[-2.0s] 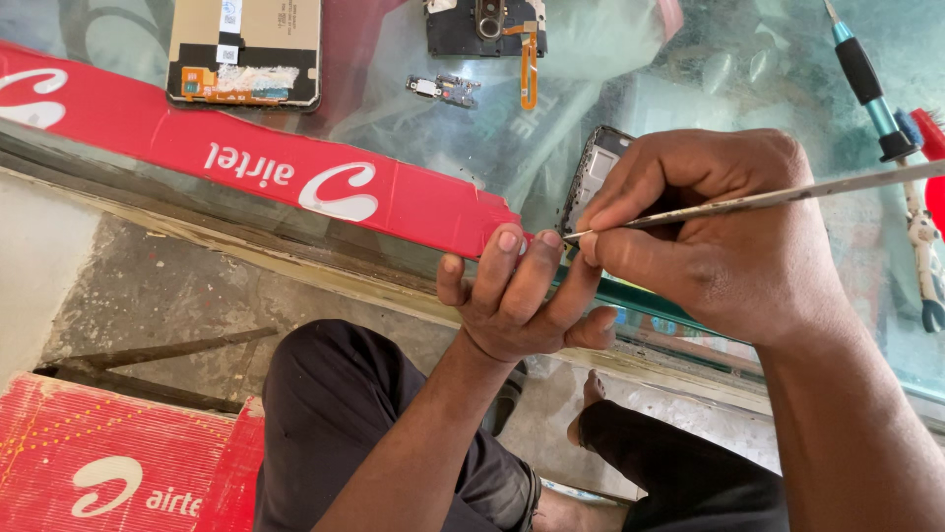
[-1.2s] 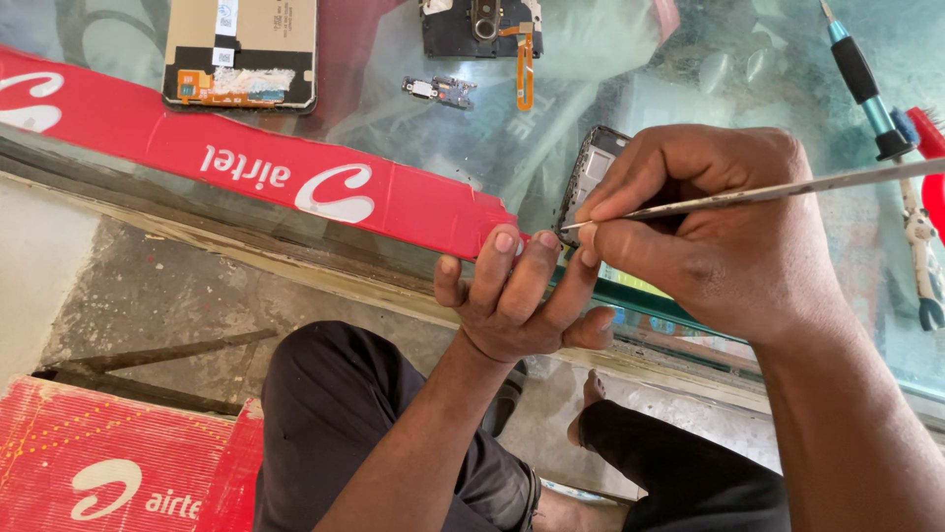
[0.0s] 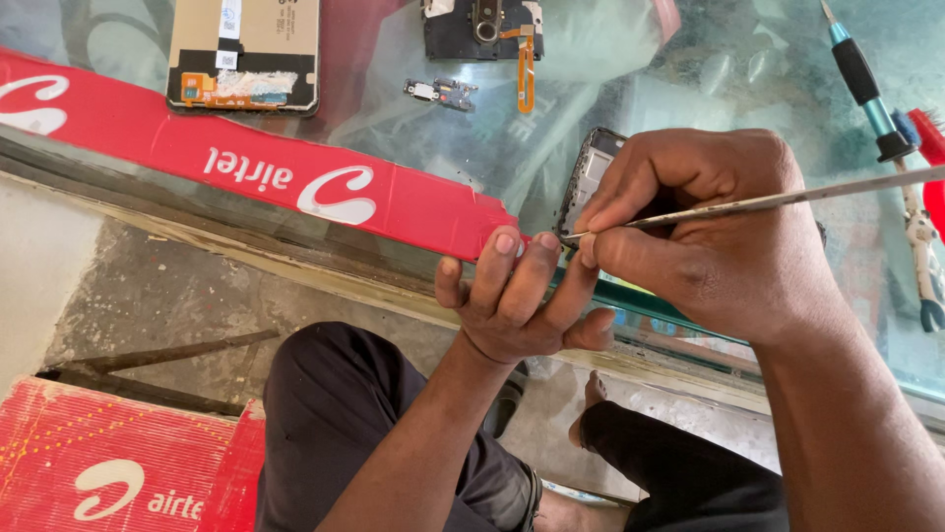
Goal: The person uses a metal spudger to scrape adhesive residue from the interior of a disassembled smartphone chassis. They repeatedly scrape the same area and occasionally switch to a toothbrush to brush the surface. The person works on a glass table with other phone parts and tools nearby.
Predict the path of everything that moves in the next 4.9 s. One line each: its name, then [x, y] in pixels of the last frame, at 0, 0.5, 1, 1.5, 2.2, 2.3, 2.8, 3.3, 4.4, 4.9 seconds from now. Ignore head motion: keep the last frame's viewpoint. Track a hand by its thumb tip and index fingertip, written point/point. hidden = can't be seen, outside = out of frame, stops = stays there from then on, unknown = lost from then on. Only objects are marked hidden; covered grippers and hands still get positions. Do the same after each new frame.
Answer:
metal spudger: [763, 202] [767, 191] [765, 191] [763, 194] [770, 183] [772, 179] [779, 163] [804, 135] [804, 140] [811, 149]
left hand: [612, 319]/[590, 249] [611, 319]/[592, 249] [611, 322]/[593, 250] [610, 320]/[591, 251] [608, 317]/[590, 250] [608, 319]/[589, 252] [573, 312]/[542, 278] [609, 285]/[548, 182] [472, 289]/[485, 280] [631, 307]/[614, 229]
right hand: [596, 232]/[612, 231] [603, 228]/[619, 230] [598, 227]/[613, 227] [599, 226]/[607, 224] [609, 216]/[626, 220] [614, 212]/[628, 215] [612, 204]/[629, 194] [660, 170]/[671, 150] [636, 176]/[645, 164] [635, 154]/[656, 157]

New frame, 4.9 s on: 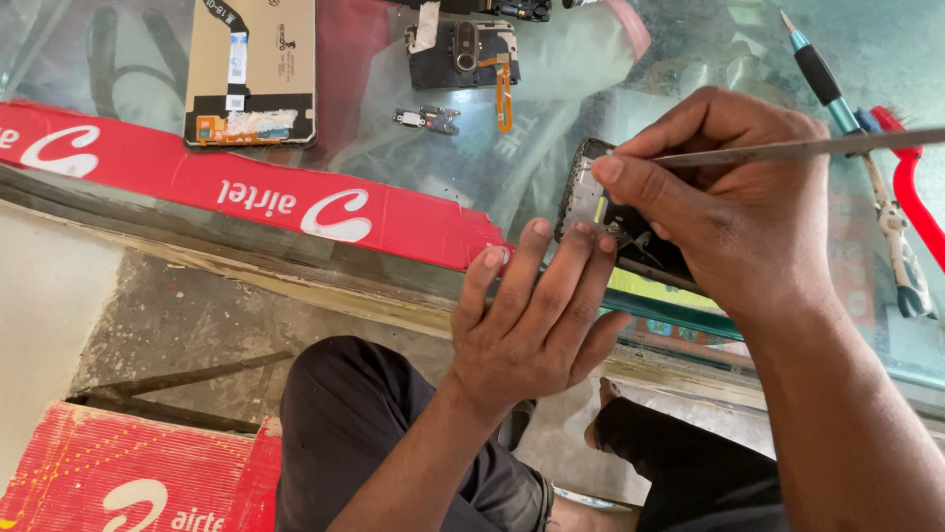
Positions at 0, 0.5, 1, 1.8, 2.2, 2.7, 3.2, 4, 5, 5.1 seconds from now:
metal spudger: [780, 149] [746, 141] [755, 194] [743, 185] [740, 181] [751, 181] [741, 178] [740, 177] [748, 170] [752, 179]
right hand: [617, 163]/[637, 165] [618, 165]/[597, 165] [616, 203]/[627, 198] [608, 195]/[612, 195] [606, 191]/[614, 191] [609, 189]/[618, 188] [608, 192]/[615, 195] [609, 191]/[616, 194] [613, 180]/[627, 185] [606, 193]/[619, 198]

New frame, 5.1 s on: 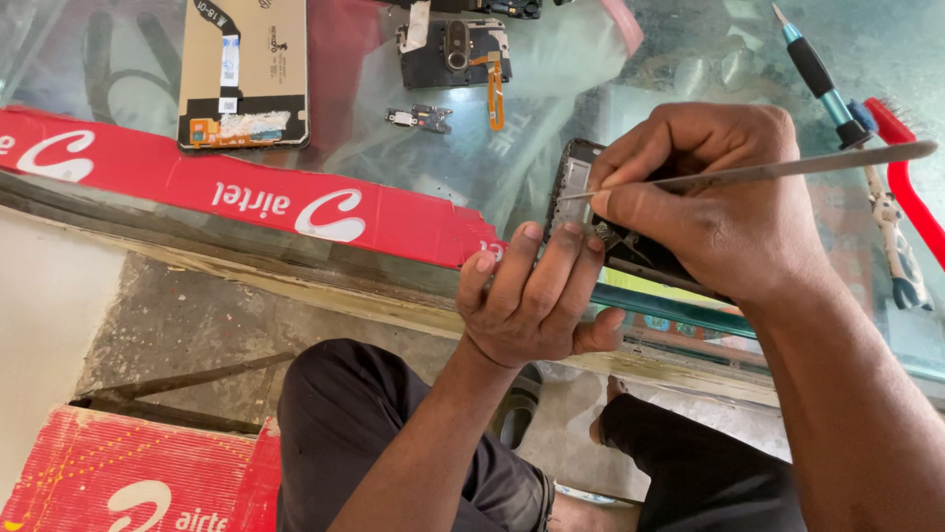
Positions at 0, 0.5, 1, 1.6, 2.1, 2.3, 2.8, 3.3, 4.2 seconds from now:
metal spudger: [747, 173] [742, 161] [748, 171] [754, 158] [742, 155] [737, 148] [737, 145] [738, 144] [744, 141]
right hand: [601, 189]/[615, 194] [606, 175]/[616, 178] [605, 182]/[616, 187] [618, 170]/[636, 176] [602, 169]/[619, 174] [602, 162]/[620, 169] [603, 155]/[620, 163] [600, 151]/[620, 160] [611, 150]/[622, 158]

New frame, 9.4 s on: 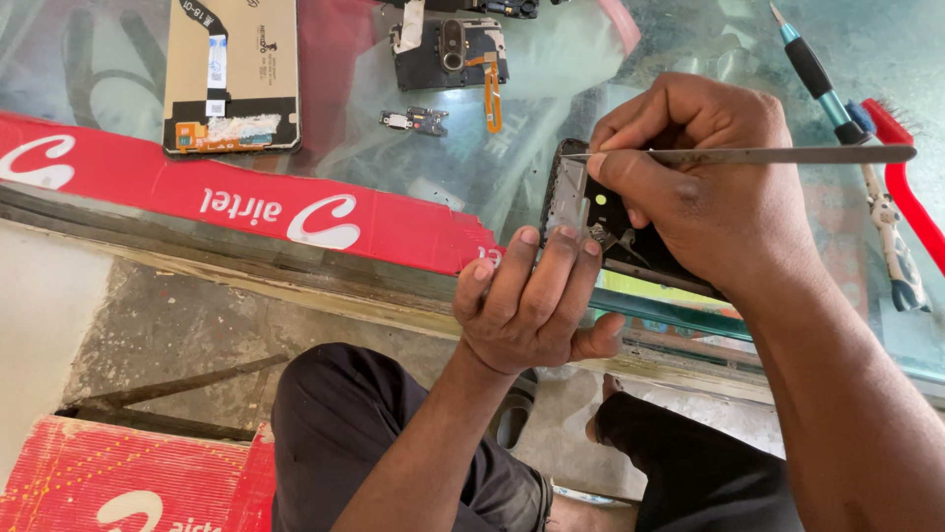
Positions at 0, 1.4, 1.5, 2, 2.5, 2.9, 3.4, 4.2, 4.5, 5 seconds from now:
metal spudger: [738, 155] [744, 156] [734, 158] [748, 151] [745, 158] [740, 175] [741, 169] [737, 185] [738, 172] [744, 164]
right hand: [599, 154]/[617, 157] [597, 158]/[616, 164] [605, 167]/[621, 171] [605, 154]/[625, 159] [600, 159]/[621, 166] [593, 171]/[604, 177] [601, 182]/[612, 185] [595, 185]/[609, 186] [594, 174]/[606, 173] [603, 164]/[618, 172]

